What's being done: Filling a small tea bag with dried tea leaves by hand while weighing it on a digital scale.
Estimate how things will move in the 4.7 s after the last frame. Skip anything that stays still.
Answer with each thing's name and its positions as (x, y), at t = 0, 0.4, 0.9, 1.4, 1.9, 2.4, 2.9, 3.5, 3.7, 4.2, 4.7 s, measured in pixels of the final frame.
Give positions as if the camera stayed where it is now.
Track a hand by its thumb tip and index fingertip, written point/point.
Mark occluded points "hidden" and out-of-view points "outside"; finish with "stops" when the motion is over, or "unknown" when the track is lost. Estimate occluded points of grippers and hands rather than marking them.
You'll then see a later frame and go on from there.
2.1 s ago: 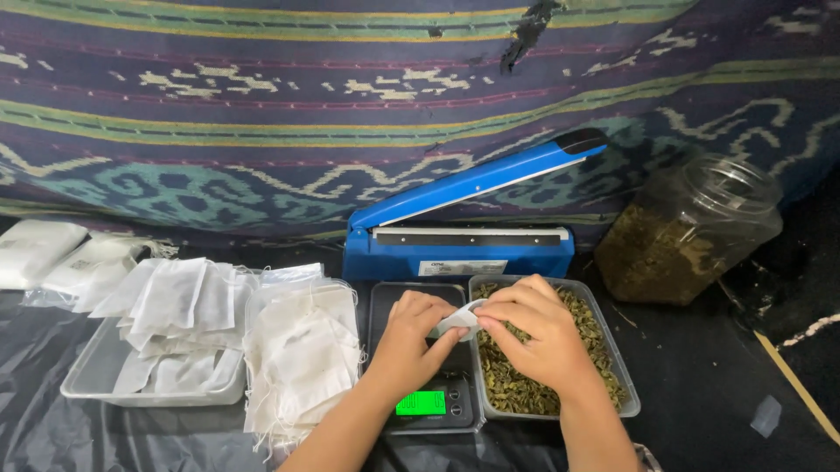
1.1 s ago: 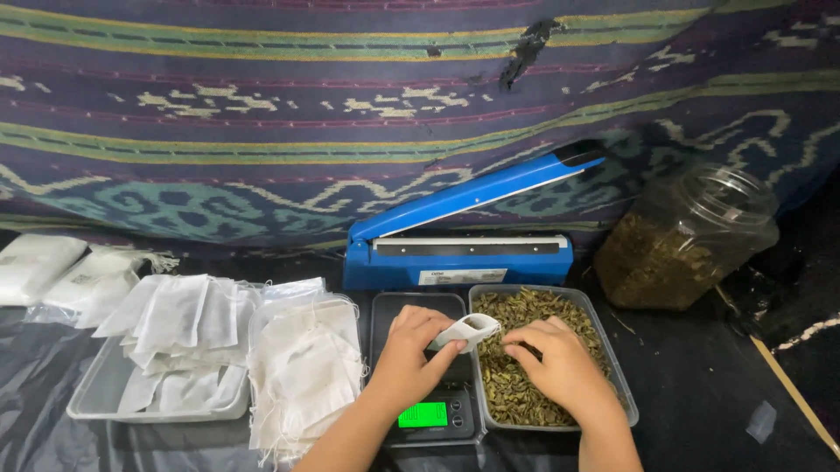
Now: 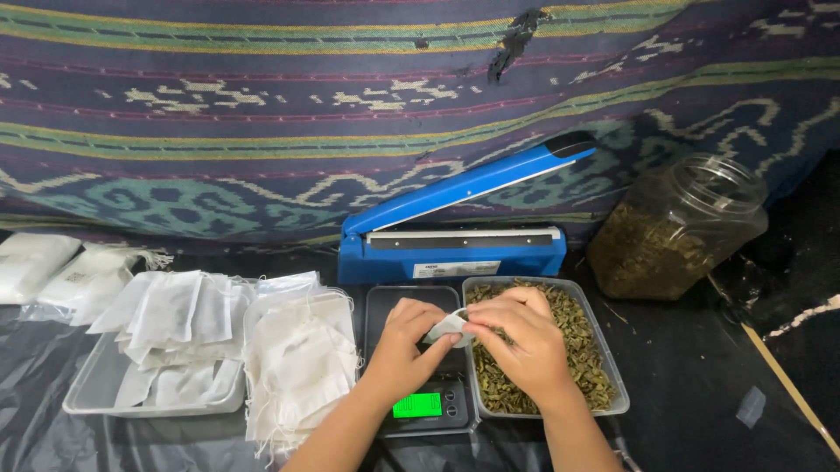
white drawstring tea bag: (449, 326) (450, 328) (455, 329) (447, 342) (431, 329) (430, 330) (430, 330) (430, 330) (441, 331) (454, 342) (462, 351)
left hand: (457, 337)/(455, 326) (458, 338)/(454, 327) (458, 340)/(456, 328) (445, 324)/(446, 327) (416, 307)/(419, 290) (419, 309)/(421, 298) (421, 312)/(424, 303) (429, 321)/(421, 310) (438, 327)/(443, 317) (458, 339)/(465, 321) (473, 339)/(474, 340)
right hand: (464, 327)/(468, 319) (468, 332)/(461, 310) (482, 327)/(479, 314) (472, 336)/(468, 321) (490, 332)/(484, 329) (488, 337)/(483, 335) (488, 340)/(484, 336) (486, 342)/(483, 340) (486, 342)/(481, 333) (480, 345)/(478, 342) (493, 341)/(489, 343)

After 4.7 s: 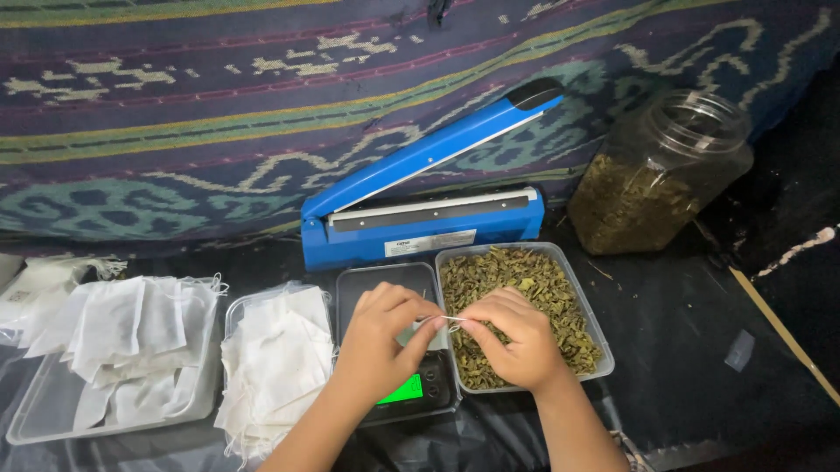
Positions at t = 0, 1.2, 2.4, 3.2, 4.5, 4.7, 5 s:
white drawstring tea bag: (433, 333) (252, 319) (121, 296) (90, 311) stops
white drawstring tea bag: hidden hidden (286, 357) (286, 372) (459, 313) (475, 328) (454, 317)
left hand: (442, 321)/(444, 321) (265, 289)/(273, 279) (138, 290)/(126, 268) (280, 365)/(279, 359) (453, 324)/(460, 262) (464, 313)/(459, 306) (451, 304)/(444, 299)
right hand: (464, 320)/(460, 323) (474, 317)/(468, 319) (473, 317)/(467, 318) (472, 317)/(466, 320) (477, 322)/(485, 331) (466, 323)/(469, 311) (474, 321)/(473, 307)

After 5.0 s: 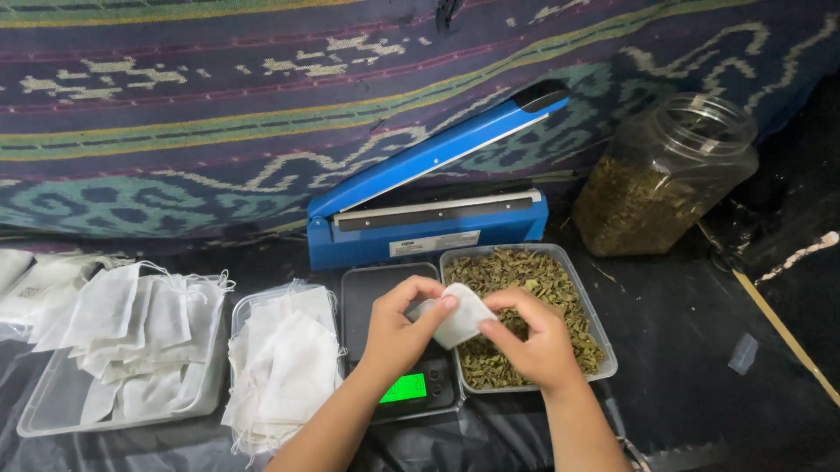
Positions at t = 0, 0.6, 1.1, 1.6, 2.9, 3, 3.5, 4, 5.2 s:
left hand: (453, 302)/(446, 298) (469, 332)/(456, 330) (473, 332)/(457, 331) (458, 313)/(462, 311) (465, 323)/(467, 315) (465, 324)/(467, 315) (468, 328)/(469, 317) (467, 329)/(471, 319) (463, 323)/(465, 317)
right hand: (476, 320)/(475, 306) (475, 314)/(472, 309) (478, 320)/(466, 317) (489, 307)/(484, 296) (498, 316)/(485, 305) (496, 317)/(481, 305) (489, 319)/(482, 307) (484, 319)/(470, 311) (495, 307)/(486, 299)

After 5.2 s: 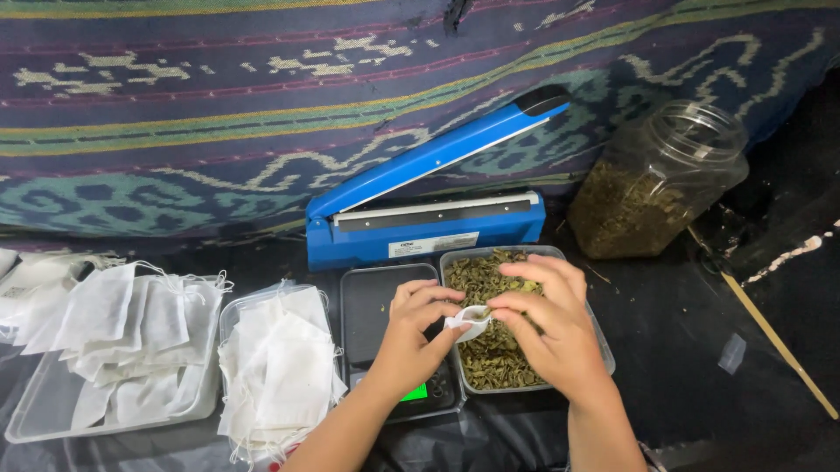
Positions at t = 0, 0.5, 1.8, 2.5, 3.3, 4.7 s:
right hand: (500, 310)/(492, 302) (489, 318)/(467, 306) (499, 326)/(491, 323) (491, 324)/(485, 329) (491, 327)/(493, 320) (495, 317)/(489, 299)

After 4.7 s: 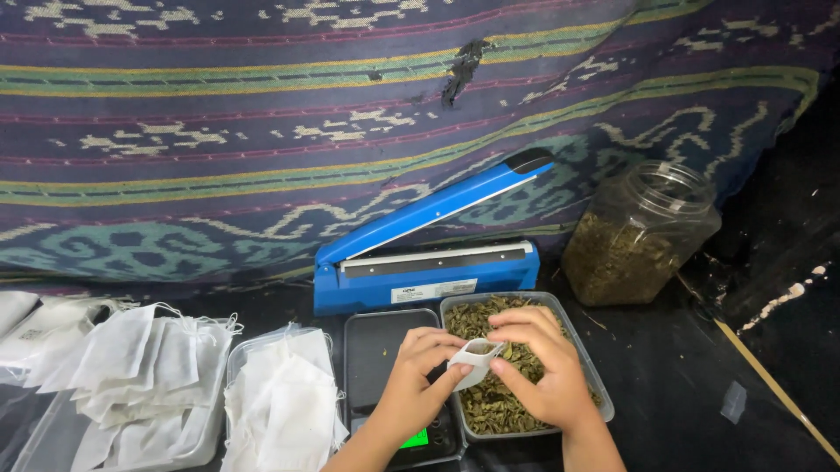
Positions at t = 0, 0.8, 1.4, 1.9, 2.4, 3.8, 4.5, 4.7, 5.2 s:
left hand: (469, 366)/(476, 359) (471, 366)/(479, 355) (472, 368)/(476, 343) (455, 354)/(472, 339) (480, 383)/(476, 361) (477, 384)/(473, 369) (478, 383)/(477, 366) (475, 378)/(473, 362) (472, 374)/(474, 355)
right hand: (492, 356)/(487, 339) (474, 377)/(468, 357) (482, 358)/(476, 347) (474, 368)/(469, 363) (486, 366)/(469, 361) (502, 353)/(496, 346) (481, 349)/(475, 345) (485, 350)/(480, 343) (493, 351)/(484, 342)

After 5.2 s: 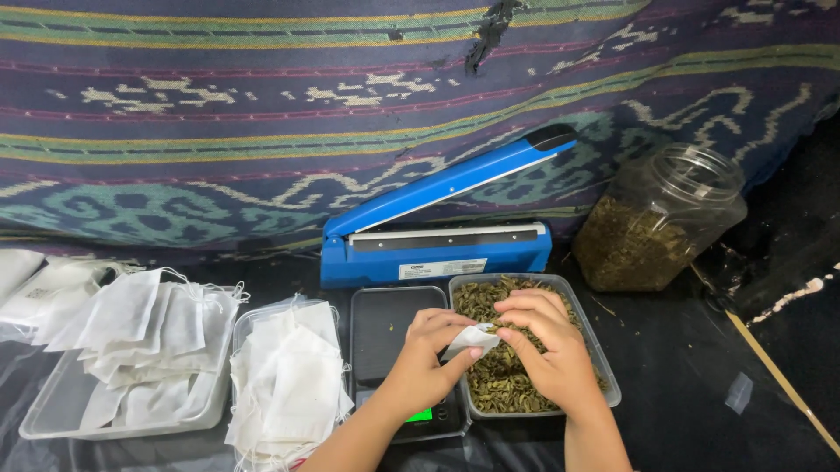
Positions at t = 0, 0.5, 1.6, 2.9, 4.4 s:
right hand: (503, 330)/(494, 321) (508, 329)/(501, 321) (496, 337)/(483, 335) stops

